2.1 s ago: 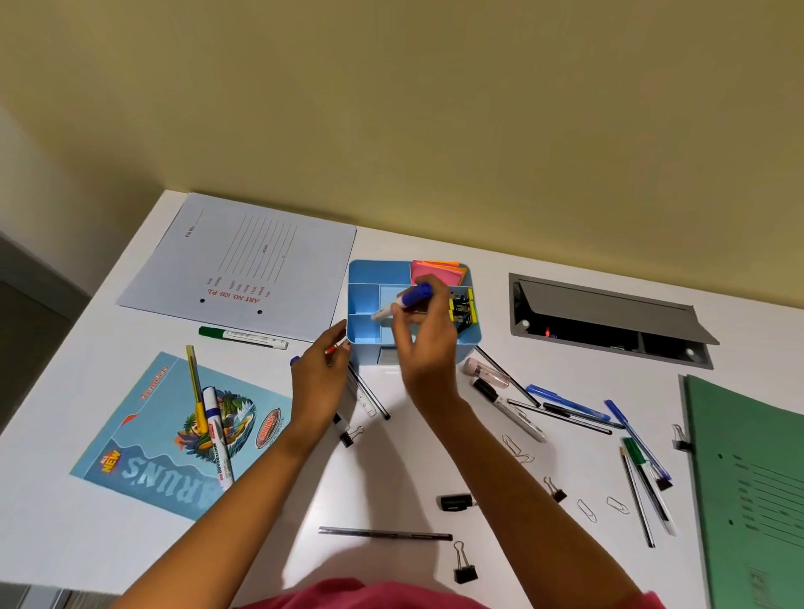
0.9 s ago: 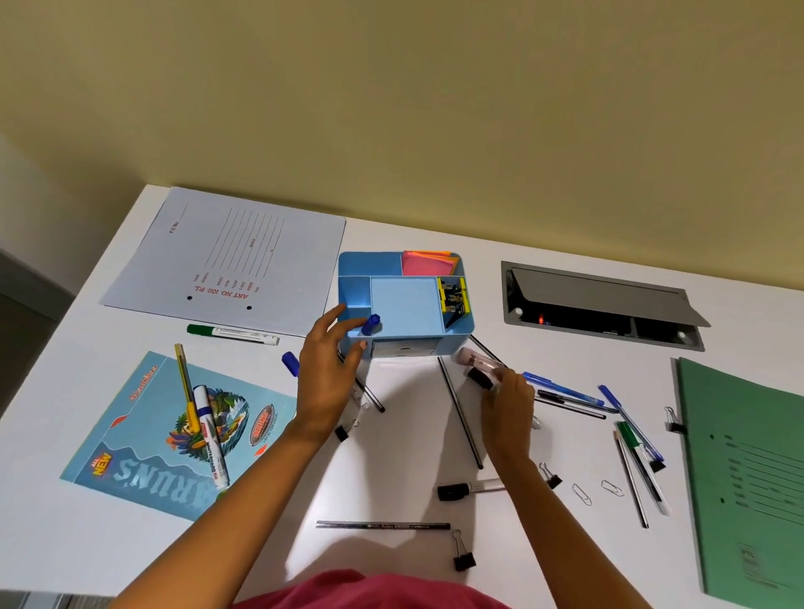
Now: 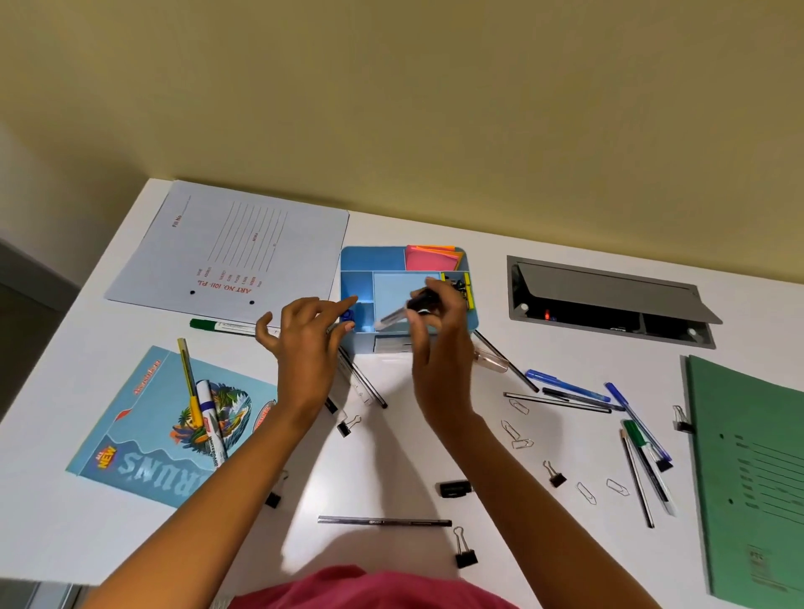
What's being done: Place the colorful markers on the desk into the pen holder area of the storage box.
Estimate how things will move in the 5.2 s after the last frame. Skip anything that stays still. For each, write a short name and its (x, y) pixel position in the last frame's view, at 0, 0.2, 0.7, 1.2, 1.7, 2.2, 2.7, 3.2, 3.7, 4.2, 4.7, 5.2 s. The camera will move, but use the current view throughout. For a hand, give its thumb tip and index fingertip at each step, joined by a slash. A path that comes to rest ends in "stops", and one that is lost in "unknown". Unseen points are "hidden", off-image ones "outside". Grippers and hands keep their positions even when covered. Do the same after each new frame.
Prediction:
blue-capped marker: (348, 318) (348, 318) (348, 319) (345, 309) (345, 308) (342, 300) (345, 300) (355, 295) stops
black-capped marker: (410, 309) (378, 305) (360, 319) (355, 308) (354, 306) (354, 300) (358, 297) (367, 290) stops
red-capped marker: (356, 384) (356, 384) (356, 384) (358, 386) (360, 387) (411, 333) (369, 308) (369, 303) (368, 314) stops
blue-capped marker: (329, 404) (329, 404) (329, 404) (329, 404) (329, 404) (329, 404) (329, 404) (329, 404) (319, 393) (379, 345) (361, 296) hidden
left hand: (348, 319)/(350, 296) (348, 319)/(350, 295) (358, 321)/(359, 301) (356, 312)/(363, 293) (354, 310)/(365, 291) (351, 304)/(365, 285) (351, 303)/(359, 285) (374, 303)/(375, 278) (354, 302)/(343, 262) (241, 363)/(239, 351) (222, 408)/(223, 394) (223, 407)/(221, 392)
right hand: (414, 309)/(426, 277) (379, 309)/(378, 281) (366, 320)/(362, 308) (344, 420)/(347, 390) (374, 408)/(378, 402) (396, 329)/(394, 319) (365, 312)/(373, 305) (374, 319)/(371, 316) (346, 426)/(342, 411) (373, 369)/(378, 359) (360, 298)/(369, 296) (342, 319)/(335, 282)

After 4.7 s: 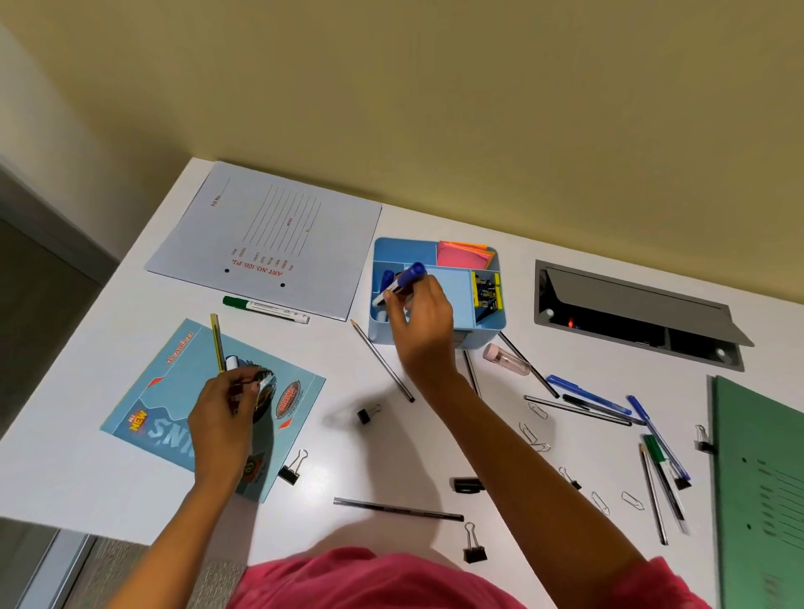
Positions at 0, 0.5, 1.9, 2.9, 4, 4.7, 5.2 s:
blue-capped marker: (398, 285) hidden (376, 302) stops
green-capped marker: (266, 309) (266, 309) (300, 323) (395, 281) (388, 308) stops
green-capped marker: (665, 482) (665, 482) (665, 482) (665, 482) (665, 482) (663, 464) (654, 468)
left hand: (252, 383)/(253, 370) (252, 382)/(251, 368) (310, 334)/(310, 357) (357, 300)/(363, 272) (394, 307)/(387, 273) (390, 320)/(383, 288) (381, 332)/(380, 295)
right hand: (395, 287)/(403, 286) (373, 307)/(370, 271) (410, 355)/(405, 341) (390, 286)/(399, 262) (410, 312)/(406, 274) (661, 496)/(703, 477) (656, 491)/(665, 482)

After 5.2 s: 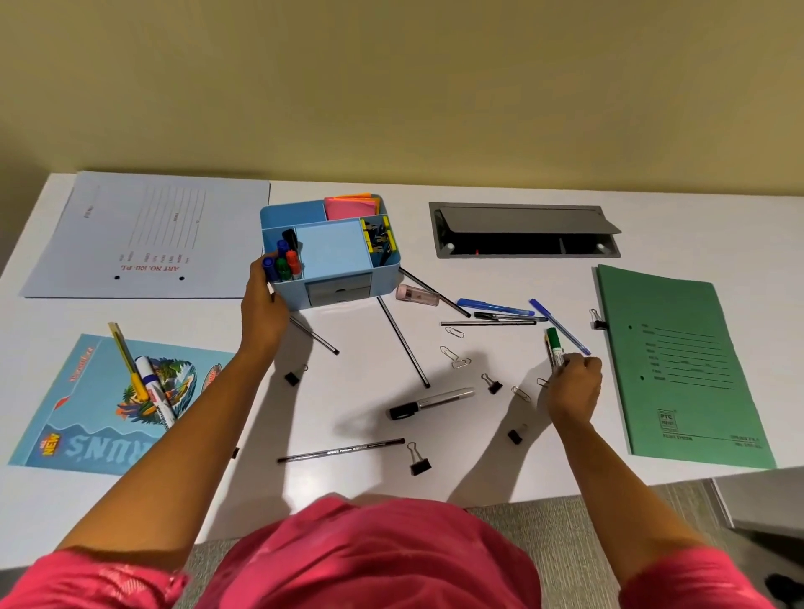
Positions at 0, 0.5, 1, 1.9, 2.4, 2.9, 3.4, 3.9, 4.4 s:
green-capped marker: (557, 350) (490, 303) (291, 198) (287, 243) (291, 250) (295, 255) stops
white marker with blue band: (156, 392) (156, 392) (156, 392) (156, 392) (156, 392) (152, 380) (188, 377) (280, 265) (279, 203)
left hand: (283, 292)/(273, 258) (286, 286)/(271, 252) (279, 280)/(259, 245) (282, 278)/(261, 248) (280, 280)/(264, 251) (177, 379)/(143, 374) (197, 409)/(189, 416) (285, 308)/(269, 291) (272, 270)/(253, 248)
right hand: (564, 370)/(570, 361) (484, 315)/(495, 294) (295, 203)/(309, 158) (293, 248)/(281, 223) (292, 268)/(290, 235) (334, 340)/(323, 328) (313, 338)/(298, 334) (275, 259)/(280, 251) (284, 196)/(293, 191)

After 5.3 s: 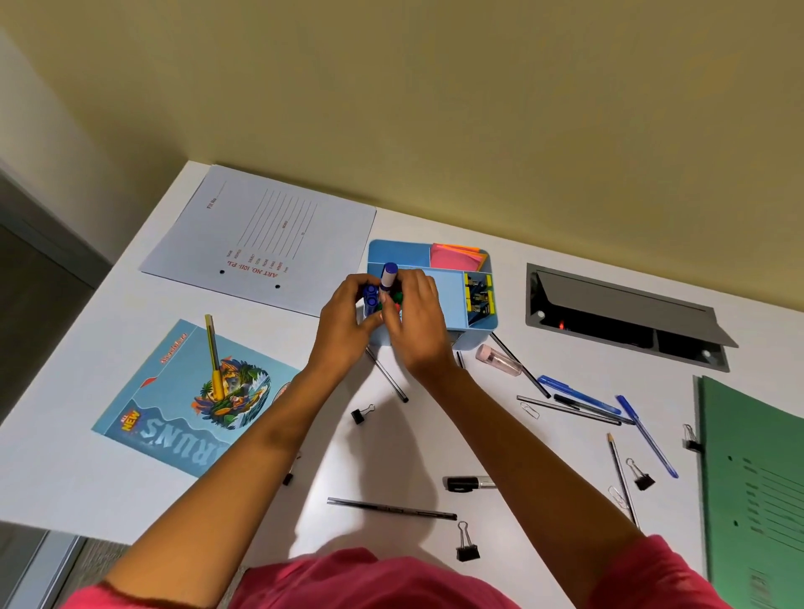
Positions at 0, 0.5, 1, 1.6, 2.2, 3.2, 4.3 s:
black-capped marker: (476, 483) (476, 483) (476, 483) (476, 483) (476, 483) (491, 402) (405, 265)
black and silver striped pencil: (520, 364) (520, 364) (520, 364) (518, 347) stops
right hand: (388, 291)/(392, 278) (386, 307)/(378, 272) (453, 333)/(445, 312) (527, 405)/(536, 372) (534, 417)/(535, 385) (479, 384)/(486, 367) (409, 263)/(409, 231)

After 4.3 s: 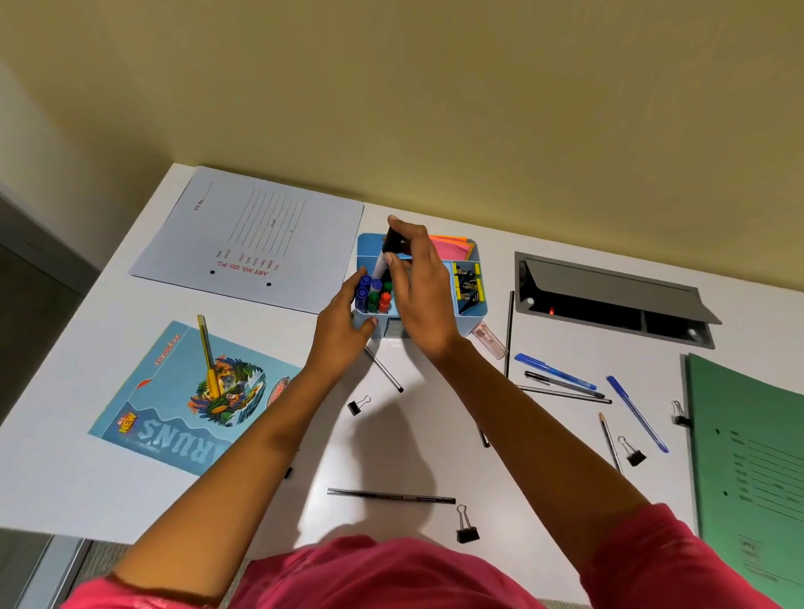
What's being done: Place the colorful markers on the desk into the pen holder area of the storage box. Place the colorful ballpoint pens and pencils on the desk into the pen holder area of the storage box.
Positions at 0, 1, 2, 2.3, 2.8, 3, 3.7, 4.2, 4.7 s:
black-capped marker: (391, 251) (372, 257) (369, 269) stops
black and silver striped pencil: (509, 334) (509, 334) (509, 334) (509, 334) (509, 334) (513, 324) (498, 328) (498, 334) (504, 352)
left hand: (378, 314)/(361, 268) (352, 302)/(354, 276) (370, 308)/(362, 270) (369, 306)/(354, 272) (358, 309)/(361, 304) (349, 302)/(364, 296) (347, 359)/(361, 360) (377, 371)/(392, 371) (463, 354)/(476, 317)
right hand: (397, 252)/(395, 221) (379, 262)/(369, 250) (382, 303)/(380, 267) (381, 308)/(390, 265) (482, 349)/(485, 335) (498, 365)/(496, 355) (526, 369)/(523, 374) (509, 373)/(518, 379) (529, 374)/(529, 375)

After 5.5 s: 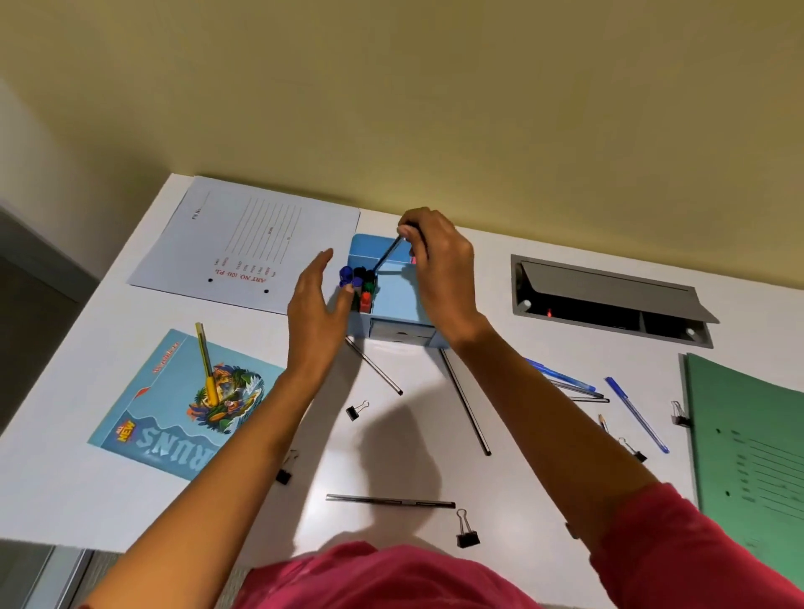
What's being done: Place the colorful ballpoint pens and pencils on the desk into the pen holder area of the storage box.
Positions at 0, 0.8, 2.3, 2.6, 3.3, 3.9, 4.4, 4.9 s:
black and silver striped pencil: (465, 401) (465, 401) (431, 257) (395, 250) (385, 248) stops
black and silver striped pencil: (372, 364) (372, 364) (372, 364) (372, 364) (364, 360) (419, 382) (423, 235) (383, 243)
left hand: (349, 283)/(330, 247) (370, 294)/(369, 262) (349, 306)/(350, 296) (342, 308)/(345, 296) (342, 298)/(347, 305) (341, 302)/(352, 308) (340, 299)/(344, 327) (341, 299)/(351, 322)
right hand: (408, 226)/(406, 230) (488, 301)/(484, 297) (419, 259)/(412, 261) (389, 254)/(389, 260) (388, 384)/(389, 370) (408, 408)/(410, 398) (397, 238)/(393, 248) (381, 247)/(384, 251)

